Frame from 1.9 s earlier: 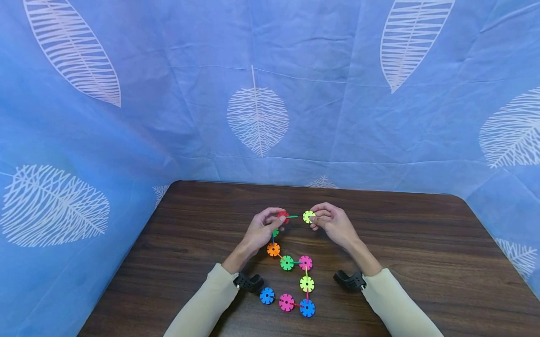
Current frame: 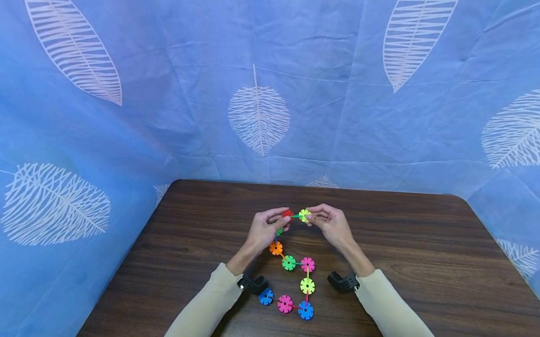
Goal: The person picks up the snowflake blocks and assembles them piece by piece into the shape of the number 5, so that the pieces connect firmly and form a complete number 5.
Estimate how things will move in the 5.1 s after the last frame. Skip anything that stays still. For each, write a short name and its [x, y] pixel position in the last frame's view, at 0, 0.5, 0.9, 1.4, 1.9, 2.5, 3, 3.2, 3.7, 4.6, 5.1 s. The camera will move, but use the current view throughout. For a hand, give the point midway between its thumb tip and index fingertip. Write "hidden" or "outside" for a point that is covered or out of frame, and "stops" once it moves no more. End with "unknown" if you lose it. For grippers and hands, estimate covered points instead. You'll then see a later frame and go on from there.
yellow snowflake block: [305, 215] [303, 214] [300, 216] [297, 219] [296, 218] [294, 220] [292, 218] [289, 219] [280, 219] [282, 219] [270, 232]
multicolored snowflake block assembly: [289, 263] [287, 262] [286, 262] [285, 262] [285, 260] [283, 260] [289, 259] [293, 258] [300, 253] [301, 255] [305, 256]
left hand: [295, 213] [294, 212] [292, 214] [291, 216] [288, 217] [287, 217] [285, 218] [284, 219] [278, 222] [286, 215] [276, 227]
right hand: [313, 213] [312, 212] [318, 216] [325, 234] [322, 268] [312, 281] [321, 269] [327, 263] [336, 246] [351, 264] [350, 239]

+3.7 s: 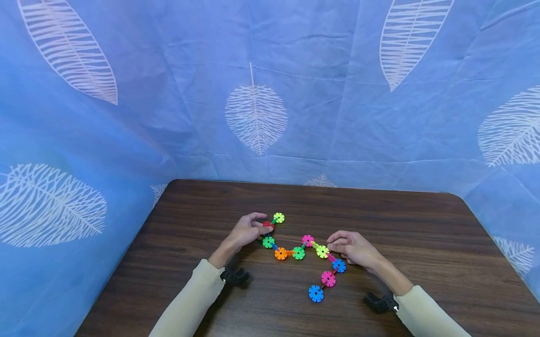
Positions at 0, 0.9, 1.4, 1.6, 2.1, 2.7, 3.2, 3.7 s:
yellow snowflake block: [278, 218] [280, 218] [268, 232] [266, 241] [265, 256] [263, 257] [270, 270] [286, 284]
multicolored snowflake block assembly: [298, 253] [299, 254] [303, 256] [305, 256] [310, 257] [309, 257] [312, 253] [315, 248]
left hand: [276, 222] [284, 214] [274, 226] [272, 234] [274, 249] [269, 248] [277, 262] [292, 278]
right hand: [334, 245] [349, 262] [348, 238] [345, 228] [345, 224] [352, 256] [354, 227] [344, 210]

